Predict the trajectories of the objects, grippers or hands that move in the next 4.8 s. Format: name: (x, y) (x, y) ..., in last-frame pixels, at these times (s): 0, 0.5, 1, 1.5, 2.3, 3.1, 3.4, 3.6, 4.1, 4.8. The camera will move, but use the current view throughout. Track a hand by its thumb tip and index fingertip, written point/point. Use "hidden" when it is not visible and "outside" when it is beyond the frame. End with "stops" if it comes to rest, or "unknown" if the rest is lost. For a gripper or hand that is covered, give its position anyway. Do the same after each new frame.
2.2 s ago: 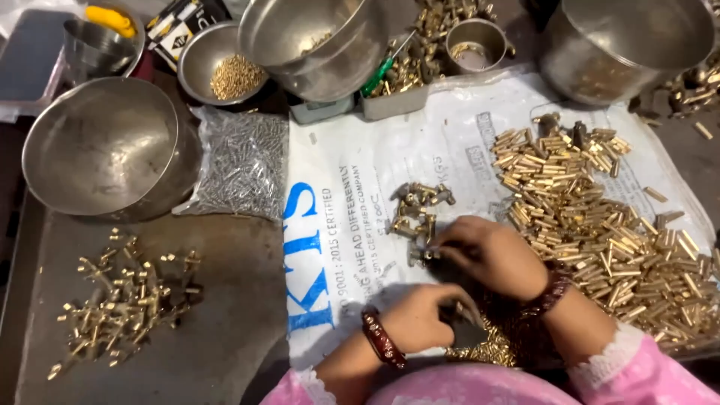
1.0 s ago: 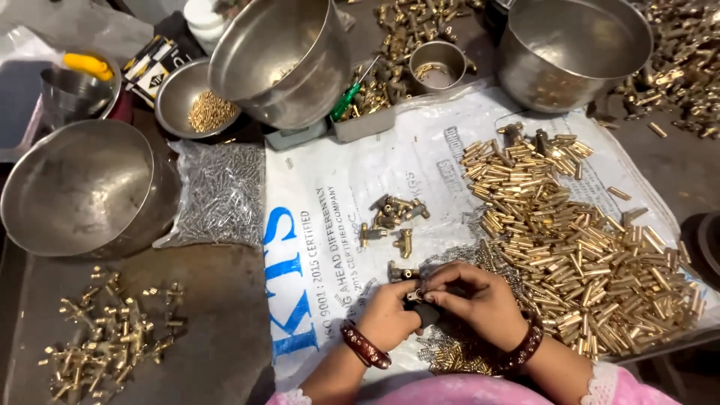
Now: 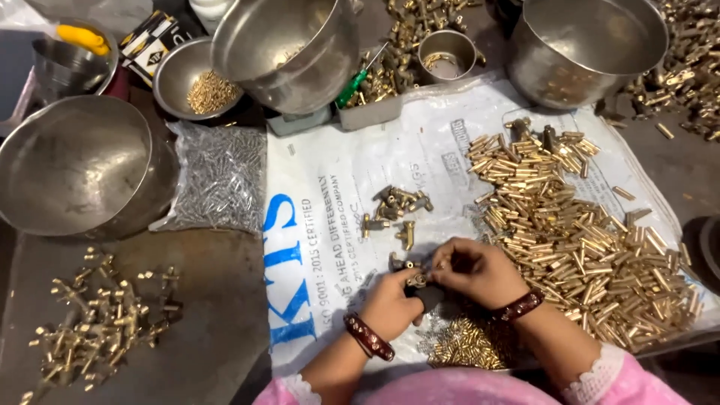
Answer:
brass T-shaped valve fitting: (406, 234) (406, 234) (406, 234) (406, 234) (406, 234) (409, 241) (418, 253) hidden hidden hidden
bunch of brass valve fittings: (415, 281) (426, 285) (415, 300) (405, 294) (403, 282) (391, 285) (391, 271) (383, 262) (350, 242) (344, 238)
left hand: (424, 300)/(433, 277) (430, 309)/(436, 296) (423, 281)/(433, 297) (407, 264)/(420, 284) (397, 251)/(409, 282) (387, 256)/(396, 274) (401, 277)/(398, 246) (403, 271)/(407, 259) (363, 242)/(377, 239) (355, 247)/(354, 230)
right hand: (440, 270)/(440, 264) (443, 276)/(430, 264) (465, 267)/(460, 240) (444, 304)/(436, 289) (441, 277)/(439, 263) (423, 236)/(426, 220) (424, 236)/(427, 220) (421, 248)/(415, 234) (407, 286)/(402, 273) (393, 278)/(383, 263)

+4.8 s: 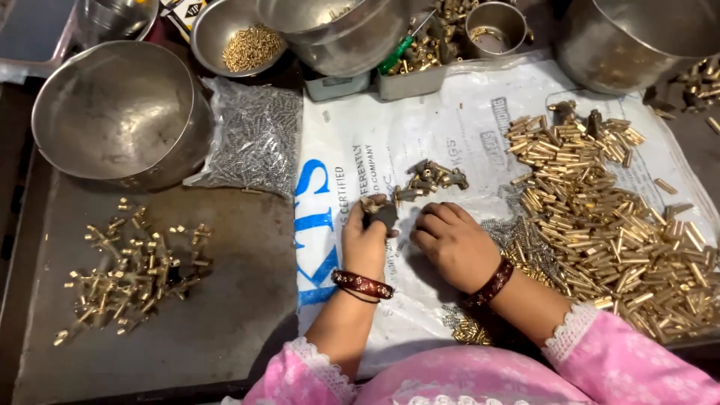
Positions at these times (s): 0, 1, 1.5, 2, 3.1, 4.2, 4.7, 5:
bunch of brass valve fittings: (372, 207) (447, 260) (423, 251) (450, 270) (438, 279) (432, 271) (430, 271) (434, 276)
left hand: (383, 217)/(383, 201) (458, 277)/(459, 249) (429, 260)/(441, 243) (458, 288)/(476, 273) (453, 252)/(457, 276) (440, 232)/(449, 260) (441, 235)/(448, 260) (442, 234)/(454, 257)
right hand: (423, 250)/(414, 234) (478, 260)/(474, 248) (527, 181)/(525, 171) (513, 182)/(518, 172) (513, 227)/(513, 213) (494, 264)/(495, 251) (495, 263)/(497, 252) (469, 260)/(467, 246)

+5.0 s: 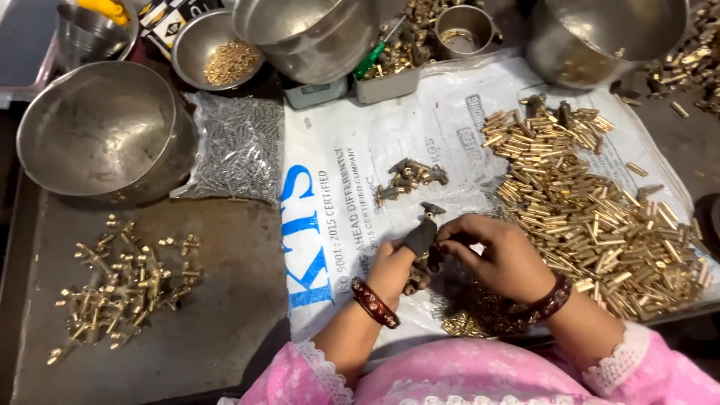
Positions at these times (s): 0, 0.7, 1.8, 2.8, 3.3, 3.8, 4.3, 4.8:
brass T-shaped valve fitting: (431, 211) (431, 211) (431, 211) (431, 211) (431, 211) (438, 217) (408, 250) (417, 254)
bunch of brass valve fittings: (419, 271) (419, 278) (420, 273) (419, 280) (425, 275) (416, 279) (404, 255) (412, 259)
left hand: (423, 230)/(436, 251) (421, 239)/(437, 251) (423, 238)/(436, 252) (416, 238)/(428, 262) (424, 233)/(441, 256) (418, 230)/(442, 236) (429, 257)/(435, 243) (437, 264)/(436, 250)
right hand: (449, 252)/(447, 239) (435, 260)/(439, 248) (442, 260)/(445, 246) (435, 264)/(432, 254) (443, 252)/(445, 244) (456, 214)/(455, 200) (475, 180)/(475, 172) (441, 245)/(439, 237)

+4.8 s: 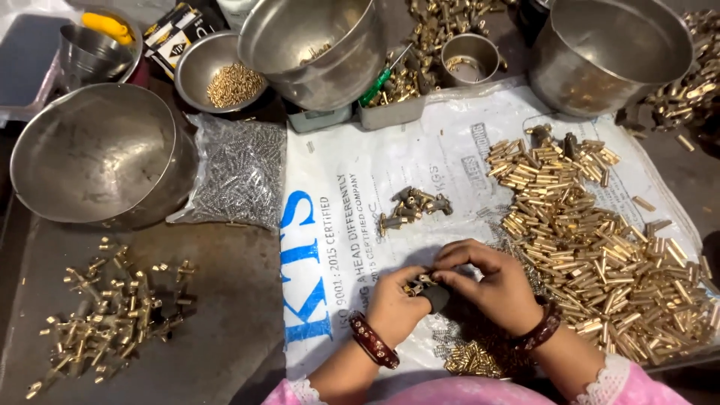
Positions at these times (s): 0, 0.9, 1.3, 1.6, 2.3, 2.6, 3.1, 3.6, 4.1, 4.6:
bunch of brass valve fittings: (413, 288) (418, 285) (427, 291) (423, 318) (408, 310) (411, 305) (417, 316) (413, 311) (412, 314) (413, 308)
small brass tube: hidden (480, 203) (438, 280) hidden hidden hidden hidden hidden hidden hidden
left hand: (438, 295)/(438, 279) (436, 295)/(445, 287) (437, 305)/(442, 287) (442, 288)/(453, 295) (418, 275)/(431, 284) (420, 275)/(431, 278) (426, 268)/(440, 286) (416, 269)/(430, 284) (419, 274)/(432, 285) (424, 281)/(437, 290)
right hand: (443, 277)/(441, 268) (487, 210)/(486, 194) (451, 275)/(441, 267) (452, 293)/(443, 279) (486, 280)/(487, 269) (484, 273)/(486, 263) (488, 267)/(486, 253) (436, 298)/(437, 286) (430, 299)/(439, 289) (434, 228)/(429, 205)

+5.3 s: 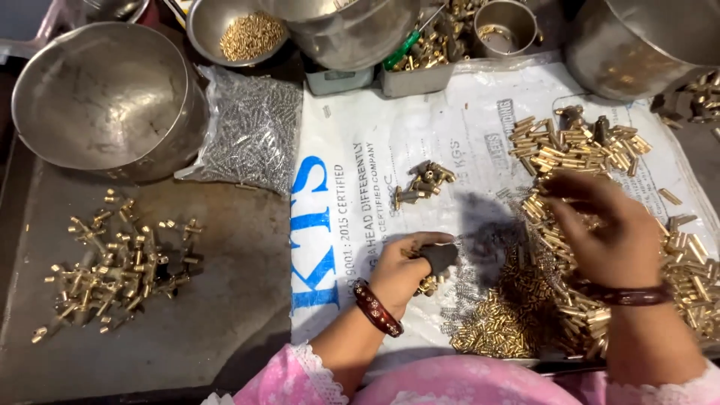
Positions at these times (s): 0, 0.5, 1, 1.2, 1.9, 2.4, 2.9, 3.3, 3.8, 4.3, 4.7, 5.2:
bunch of brass valve fittings: (428, 281) (436, 274) (428, 249) (430, 256) (155, 241) (436, 267) (481, 281) (473, 290) (411, 228) (427, 259) (434, 266) (448, 272)
small brass tube: hidden hidden hidden hidden (520, 157) (560, 210) (495, 270) hidden hidden hidden hidden hidden
left hand: (442, 257)/(453, 241) (463, 287)/(462, 268) (438, 263)/(442, 237) (445, 266)/(445, 243) (178, 251)/(159, 220) (439, 293)/(452, 249) (493, 300)/(496, 287) (475, 280)/(486, 288) (395, 202)/(425, 232) (424, 221)/(440, 259) (430, 226)/(443, 256) (446, 235)/(449, 271)
right hand: (551, 204)/(556, 174) (501, 204)/(498, 190) (474, 230)/(465, 217) (457, 251)/(455, 240) (523, 173)/(529, 160) (576, 222)/(564, 199) (514, 264)/(503, 252) (491, 273)/(483, 258) (446, 251)/(445, 240) (456, 255)/(453, 245) (454, 259)/(452, 249) (452, 187)/(451, 162)

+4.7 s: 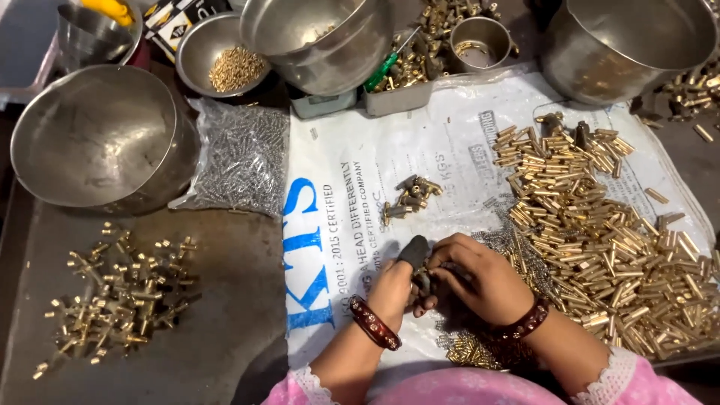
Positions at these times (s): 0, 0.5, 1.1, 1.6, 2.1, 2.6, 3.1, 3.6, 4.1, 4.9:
bunch of brass valve fittings: (422, 281) (436, 286) (434, 272) (430, 269) (436, 277) (423, 262) (438, 273) (444, 277) (430, 290) (425, 281)
small brass tube: hidden hidden hidden hidden hidden (506, 161) (450, 260) (449, 268) hidden hidden
left hand: (415, 241)/(431, 270) (431, 250)/(436, 285) (447, 282)/(455, 265) (439, 285)/(452, 268) (451, 291)/(449, 279) (435, 273)/(444, 258) (445, 288)/(449, 270) (452, 296)/(452, 284) (440, 267)/(451, 291) (416, 236)/(435, 272)
right hand: (439, 273)/(437, 264) (436, 202)/(433, 178) (501, 181)/(496, 170) (481, 188)/(482, 180) (452, 275)/(452, 265) (518, 177)/(509, 168) (465, 258)/(457, 246) (465, 265)/(453, 252) (519, 248)/(515, 231) (452, 286)/(450, 270)

